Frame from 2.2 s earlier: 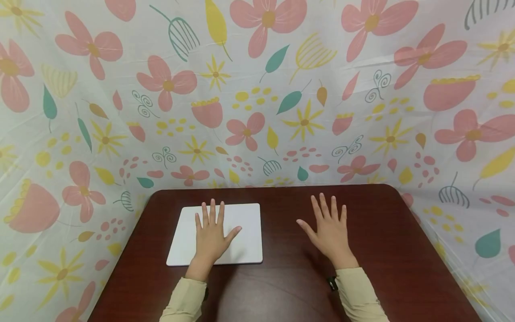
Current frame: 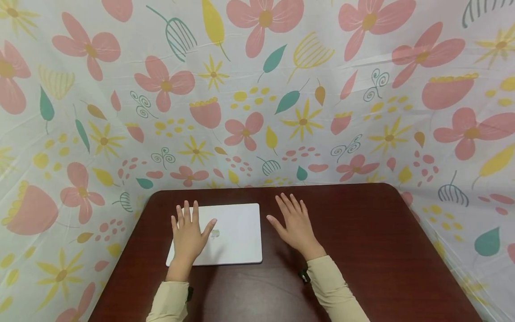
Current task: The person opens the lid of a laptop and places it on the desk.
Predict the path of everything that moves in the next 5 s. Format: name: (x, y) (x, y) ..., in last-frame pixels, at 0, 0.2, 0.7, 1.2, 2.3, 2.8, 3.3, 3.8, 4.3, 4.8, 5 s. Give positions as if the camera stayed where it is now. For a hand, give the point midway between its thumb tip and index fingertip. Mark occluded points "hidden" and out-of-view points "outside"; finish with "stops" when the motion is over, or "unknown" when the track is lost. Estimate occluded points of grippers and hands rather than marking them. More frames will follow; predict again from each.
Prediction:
silver laptop: (216, 233) (216, 233) (216, 233) (216, 233) (216, 234) (217, 234) (218, 234) (221, 234) (230, 234) (238, 234) (241, 234)
left hand: (213, 211) (210, 212) (200, 213) (194, 220) (186, 234) (187, 234) (187, 235) (191, 235) (200, 237) (208, 236) (210, 236)
right hand: (281, 208) (278, 209) (273, 215) (270, 222) (265, 232) (266, 233) (267, 232) (272, 231) (280, 231) (289, 231) (293, 231)

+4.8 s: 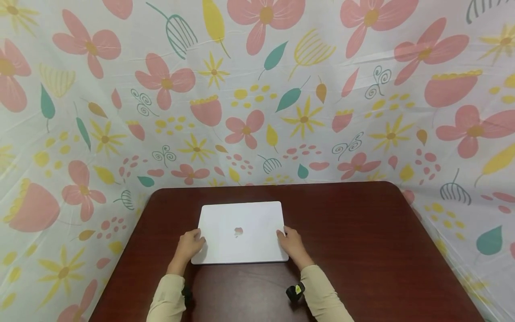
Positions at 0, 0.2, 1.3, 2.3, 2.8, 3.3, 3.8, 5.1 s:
silver laptop: (239, 232) (242, 232) (258, 233) (267, 233) stops
left hand: (209, 234) (211, 234) (228, 235) (236, 238) (238, 241) (238, 244) (238, 247) (238, 248)
right hand: (290, 229) (293, 229) (310, 231) (317, 231) (314, 241) (321, 253) (322, 254) (327, 240)

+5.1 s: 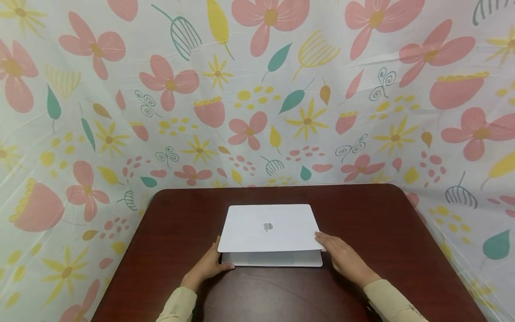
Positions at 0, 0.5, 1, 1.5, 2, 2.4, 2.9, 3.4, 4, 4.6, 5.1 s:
silver laptop: (270, 234) (270, 233) (270, 230) (271, 227) (270, 222) (271, 217) (270, 215) stops
right hand: (330, 243) (329, 230) (328, 216) (326, 197) (326, 184) (323, 172) (322, 166) (321, 176) (318, 185) stops

